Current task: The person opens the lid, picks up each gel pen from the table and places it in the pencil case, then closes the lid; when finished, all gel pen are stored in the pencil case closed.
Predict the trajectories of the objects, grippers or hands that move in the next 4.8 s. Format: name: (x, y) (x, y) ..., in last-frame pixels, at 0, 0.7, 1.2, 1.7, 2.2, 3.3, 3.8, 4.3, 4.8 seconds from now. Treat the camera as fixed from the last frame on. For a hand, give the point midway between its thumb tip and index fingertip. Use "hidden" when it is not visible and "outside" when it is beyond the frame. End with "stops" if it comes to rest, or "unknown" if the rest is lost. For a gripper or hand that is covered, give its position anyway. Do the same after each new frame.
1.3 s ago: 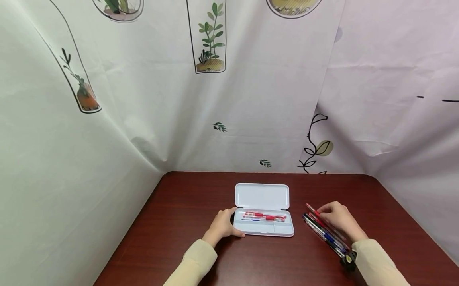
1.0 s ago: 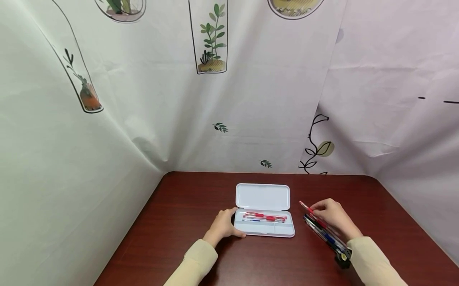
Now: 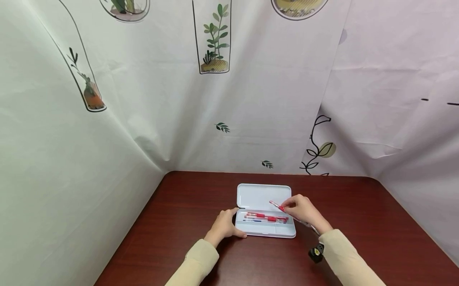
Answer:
red gel pen: (288, 211) (266, 214) stops
right hand: (282, 212) (261, 216) (260, 216) (268, 215) (282, 214) (312, 220) (321, 225) (326, 229) (327, 230)

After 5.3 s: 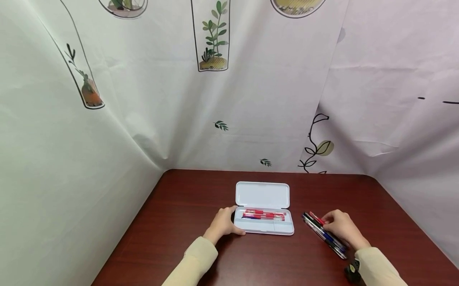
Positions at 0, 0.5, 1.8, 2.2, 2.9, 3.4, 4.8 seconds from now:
red gel pen: (327, 227) (324, 222) (298, 212) (289, 215) (271, 215) (262, 214) (264, 213)
right hand: (323, 228) (320, 223) (294, 216) (284, 218) (267, 219) (260, 219) (272, 215)

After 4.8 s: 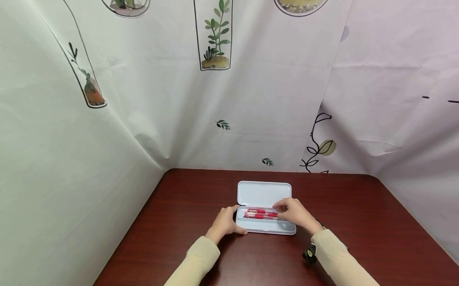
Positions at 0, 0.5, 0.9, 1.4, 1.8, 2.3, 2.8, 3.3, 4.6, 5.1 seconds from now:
black gel pen: (326, 229) (326, 229) (326, 229) (326, 229) (326, 229) (326, 229) (325, 229) (324, 228) (307, 217) (297, 213)
right hand: (274, 215) (284, 216) (293, 215) (303, 218) (310, 219) (318, 223) (321, 227) (320, 228) (304, 218) (294, 216)

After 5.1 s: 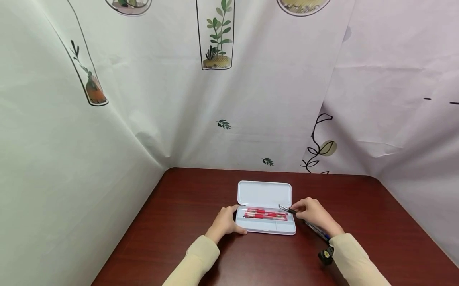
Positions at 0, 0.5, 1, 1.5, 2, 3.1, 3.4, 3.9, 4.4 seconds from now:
black gel pen: (297, 214) (285, 214) (276, 214) (268, 213) stops
right hand: (293, 216) (281, 215) (273, 216) (265, 215) (266, 210) (283, 210) (289, 211) (299, 215) (307, 218)

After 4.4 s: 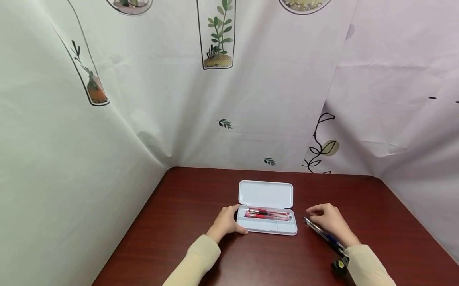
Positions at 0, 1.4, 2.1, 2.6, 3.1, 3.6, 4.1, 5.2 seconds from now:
blue gel pen: (326, 234) (326, 234) (327, 234) (321, 224) (310, 220) (296, 215) (286, 211) (268, 210)
right hand: (308, 218) (318, 232) (319, 232) (313, 225) (303, 220) (290, 216) (279, 213) (260, 209)

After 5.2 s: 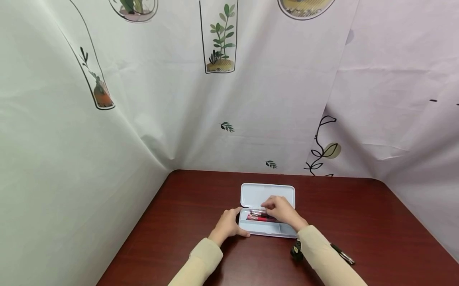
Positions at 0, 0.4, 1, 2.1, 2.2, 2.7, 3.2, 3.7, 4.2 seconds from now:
right hand: (262, 211) (264, 209) (267, 209) (288, 212) (289, 213) (300, 219) (314, 224) (322, 234) (323, 240)

